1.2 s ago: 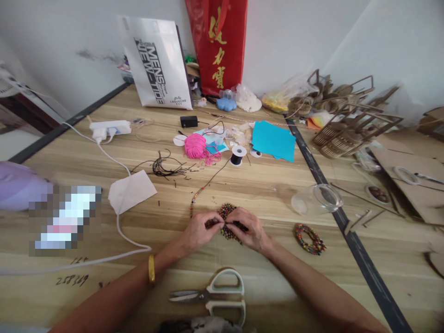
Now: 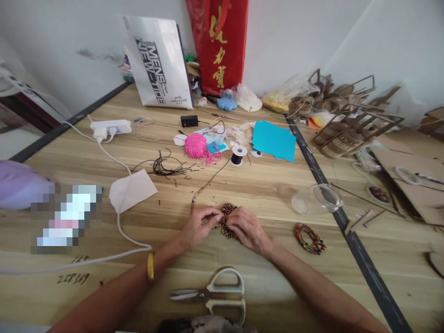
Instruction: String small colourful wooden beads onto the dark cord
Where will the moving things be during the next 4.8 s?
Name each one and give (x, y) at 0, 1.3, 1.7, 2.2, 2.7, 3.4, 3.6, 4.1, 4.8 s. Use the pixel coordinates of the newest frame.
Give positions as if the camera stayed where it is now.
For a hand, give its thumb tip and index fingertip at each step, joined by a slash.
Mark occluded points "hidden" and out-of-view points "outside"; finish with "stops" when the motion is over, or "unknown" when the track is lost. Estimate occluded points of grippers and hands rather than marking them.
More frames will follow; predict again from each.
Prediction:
left hand: (222, 217)/(224, 221) (228, 227)/(225, 229) (230, 235)/(228, 237) (224, 243)/(228, 245) (228, 242)/(228, 247) (227, 235)/(229, 240) (230, 245)/(232, 248) (232, 255)/(233, 260) (230, 248)/(230, 252)
right hand: (230, 228)/(226, 227) (231, 229)/(226, 226) (238, 230)/(234, 228) (249, 252)/(245, 251) (242, 245)/(236, 245) (252, 238)/(246, 225) (256, 241)/(262, 216) (239, 239)/(248, 211) (236, 233)/(245, 205)

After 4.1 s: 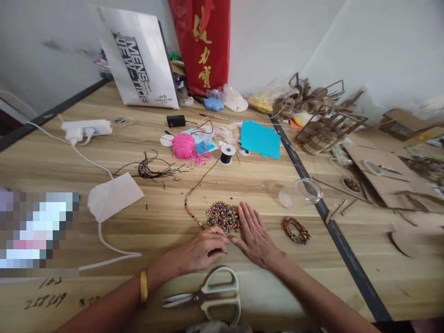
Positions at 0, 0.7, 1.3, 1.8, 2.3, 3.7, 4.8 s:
left hand: (225, 254)/(226, 259) (223, 247)/(223, 251) (204, 222)/(201, 226) (204, 227)/(204, 230) (202, 215)/(201, 219) (214, 222)/(213, 227) (215, 230)/(216, 234)
right hand: (231, 238)/(239, 209) (228, 232)/(236, 203) (227, 220)/(228, 195) (229, 226)/(225, 201) (208, 241)/(206, 233) (229, 214)/(221, 212) (229, 226)/(224, 223)

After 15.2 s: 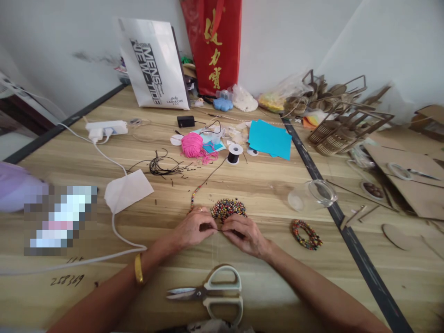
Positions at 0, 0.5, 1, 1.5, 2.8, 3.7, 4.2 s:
right hand: (226, 234)/(221, 233) (226, 234)/(222, 234) (227, 234)/(222, 233) (227, 235)/(223, 233) (231, 230)/(228, 231) (227, 232)/(227, 240) (227, 232)/(223, 236)

